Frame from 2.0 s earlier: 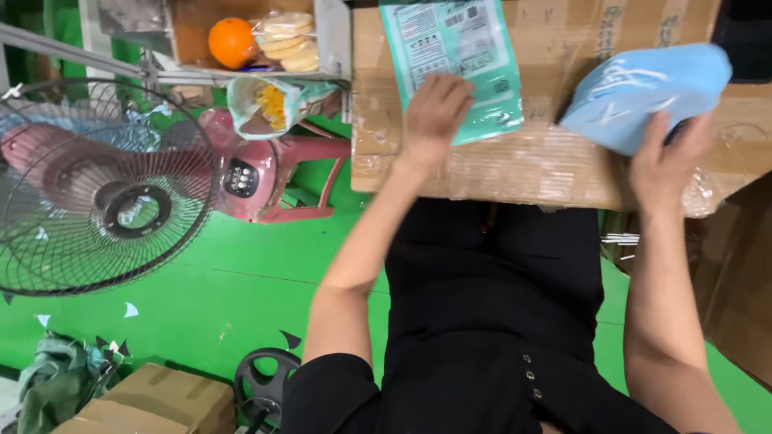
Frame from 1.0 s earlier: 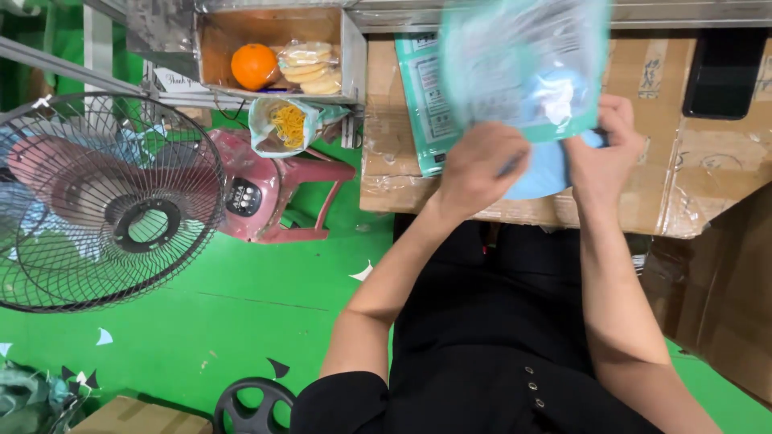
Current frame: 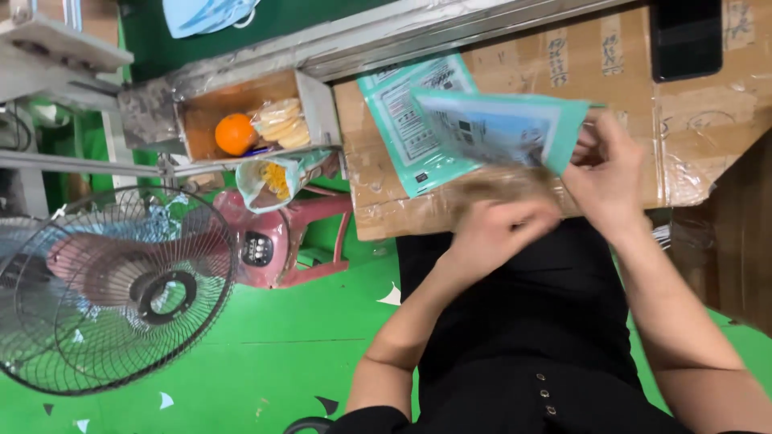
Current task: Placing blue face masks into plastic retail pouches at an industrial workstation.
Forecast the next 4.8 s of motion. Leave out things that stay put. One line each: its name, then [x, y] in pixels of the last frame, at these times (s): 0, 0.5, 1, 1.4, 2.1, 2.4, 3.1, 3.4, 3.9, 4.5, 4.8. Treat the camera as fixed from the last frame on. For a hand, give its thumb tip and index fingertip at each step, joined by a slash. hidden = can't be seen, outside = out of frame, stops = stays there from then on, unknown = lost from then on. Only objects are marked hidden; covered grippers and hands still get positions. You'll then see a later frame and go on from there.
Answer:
stack of blue face masks: [507, 133] [539, 178] [537, 183] [531, 173] hidden hidden hidden hidden hidden hidden hidden
teal plastic pouch: [504, 129] [552, 154] [547, 165] [535, 151] hidden hidden hidden hidden hidden hidden hidden
stack of blue face masks: [207, 14] [207, 14] outside outside outside [609, 150] [582, 147] [576, 140] [475, 156] [505, 165] [491, 135]
teal plastic pouch: [416, 121] [416, 121] [416, 121] [416, 121] [416, 121] [416, 121] [416, 121] [416, 121] [416, 118] [471, 124] [443, 115]
left hand: [550, 227]/[550, 213] [479, 150]/[474, 136] [498, 154]/[495, 143] [495, 141]/[488, 126] outside [541, 164]/[564, 119] [580, 187]/[542, 100] [522, 170]/[512, 130] [447, 151]/[445, 141] [454, 171]/[440, 148] [470, 158]/[467, 147]
right hand: [547, 144]/[560, 125] [610, 118]/[621, 104] [583, 135]/[587, 134] [571, 137]/[577, 121] [648, 99]/[663, 66] [570, 155]/[585, 103] [557, 175]/[624, 95] [608, 148]/[619, 120] [494, 137]/[499, 126] [530, 139]/[539, 127] [529, 159]/[517, 144]

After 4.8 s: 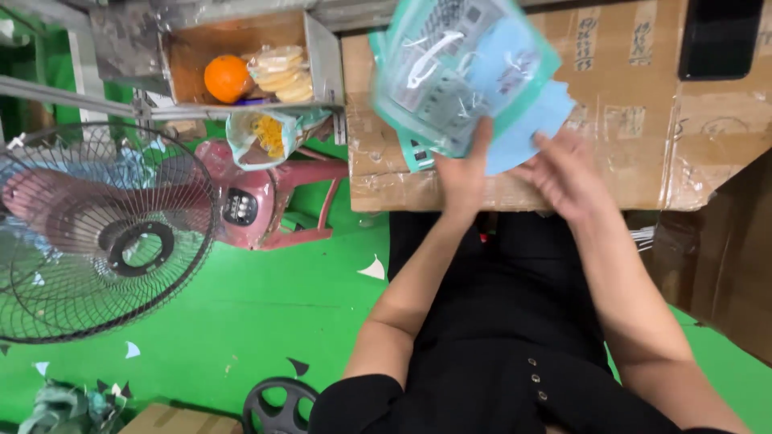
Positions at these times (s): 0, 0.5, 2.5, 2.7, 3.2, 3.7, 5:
teal plastic pouch: [461, 75] [544, 102] hidden hidden hidden hidden hidden
stack of blue face masks: hidden hidden outside [658, 27] [625, 115] [629, 121] [586, 85]
left hand: [487, 125]/[483, 113] [548, 176]/[561, 159] outside [585, 56]/[634, 19] [550, 135]/[547, 94] [581, 160]/[581, 72] [442, 82]/[443, 70]
right hand: [547, 132]/[536, 116] [581, 120]/[599, 106] [640, 83]/[645, 56] [658, 87]/[762, 9] [599, 149]/[673, 64] [596, 158]/[703, 66] [612, 80]/[617, 53]

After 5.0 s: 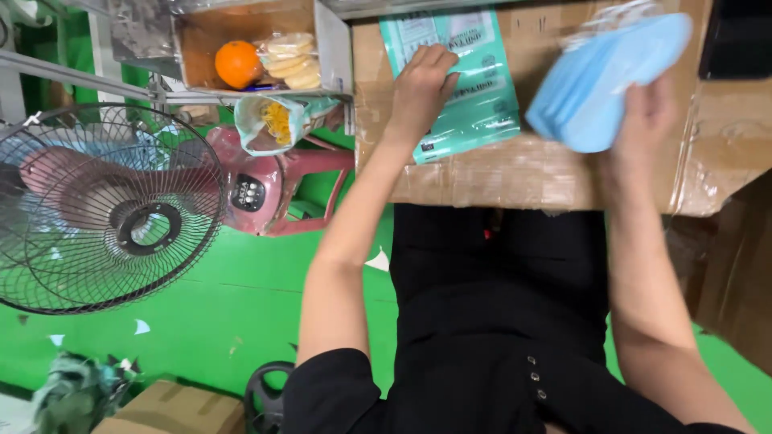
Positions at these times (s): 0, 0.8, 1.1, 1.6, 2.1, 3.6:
stack of blue face masks: [603, 82] [546, 113] [558, 105] [536, 62] [564, 117] hidden
teal plastic pouch: [456, 75] [518, 50] [515, 55] [538, 59] [592, 105] hidden
left hand: [454, 75]/[456, 63] [520, 128]/[521, 118] [509, 122]/[505, 104] [560, 185]/[569, 182] [534, 135]/[538, 117] [492, 66]/[493, 42]
right hand: [631, 78]/[638, 49] [558, 98]/[575, 91] [570, 94]/[605, 71] [561, 117]/[559, 108] [617, 116]/[652, 93] outside

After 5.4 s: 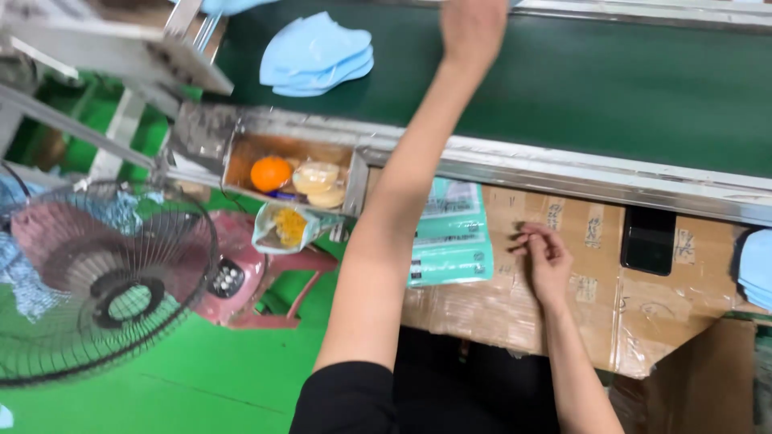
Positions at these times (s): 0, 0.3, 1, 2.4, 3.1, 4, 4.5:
single blue face mask: [501, 5] outside hidden [515, 5] [515, 5] hidden hidden
stack of blue face masks: [316, 57] [316, 57] [316, 57] hidden [551, 226] [536, 256] [547, 264]
left hand: outside/[494, 2] outside [544, 246]/[563, 225] outside [500, 233]/[498, 205] [523, 276]/[508, 245] [475, 240]/[474, 216]
right hand: [533, 234]/[527, 225] [524, 233]/[517, 227] [534, 233]/[529, 226] [530, 235]/[521, 231] [555, 245]/[588, 216] [549, 287]/[563, 256] unknown

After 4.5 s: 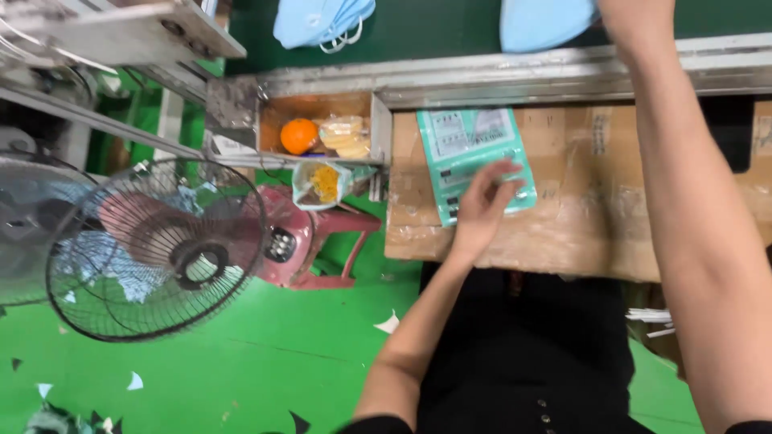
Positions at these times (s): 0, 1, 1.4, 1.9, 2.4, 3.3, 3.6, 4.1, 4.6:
stack of blue face masks: [588, 203] [617, 217] [540, 181] [542, 216] [560, 192] [547, 195] [548, 214] [549, 254] [536, 267]
teal plastic pouch: [473, 157] [473, 157] [465, 167] [490, 155] [528, 151] [549, 194] [552, 216] [553, 243] [547, 255]
left hand: [508, 190]/[504, 165] [542, 218]/[538, 192] [486, 171]/[494, 163] [513, 181]/[513, 176] [534, 201]/[526, 189] [563, 274]/[570, 259] [539, 226]/[541, 211] [503, 222]/[500, 215] [524, 237]/[519, 229]

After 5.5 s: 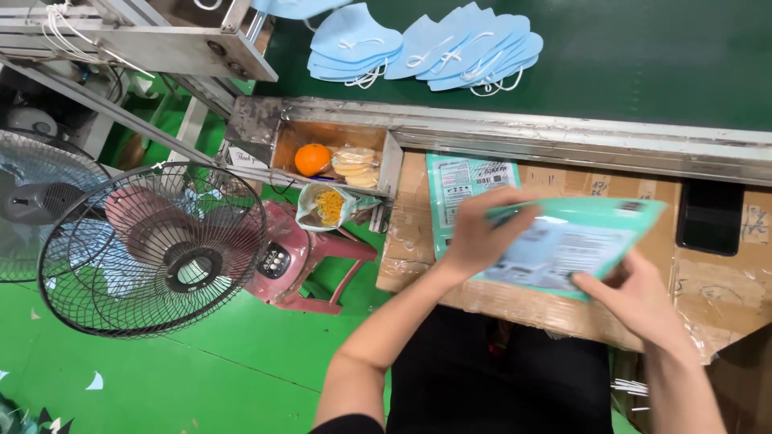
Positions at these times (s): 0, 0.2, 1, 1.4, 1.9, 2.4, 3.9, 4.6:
stack of blue face masks: [555, 251] [678, 165] outside hidden hidden hidden hidden hidden
teal plastic pouch: [567, 245] [678, 153] outside hidden hidden hidden hidden hidden
stack of blue face masks: [467, 48] [467, 48] [690, 265] [634, 278] [613, 263] [506, 247] [527, 205] [544, 292]
teal plastic pouch: [468, 190] [468, 190] [468, 190] [468, 190] [468, 190] [451, 196] [511, 195] [578, 203]
left hand: [531, 210]/[533, 200] [528, 123]/[505, 64] [611, 301]/[609, 204] [601, 307]/[604, 230] [565, 287]/[567, 247] [496, 230]/[497, 220] [556, 317]/[561, 325] [504, 259]/[507, 248]
right hand: [586, 272]/[599, 239] [664, 207]/[681, 182] [632, 273]/[654, 248] [600, 297]/[663, 249] [633, 288]/[647, 270] [543, 246]/[549, 234] [553, 253]/[558, 242] [604, 276]/[611, 271]

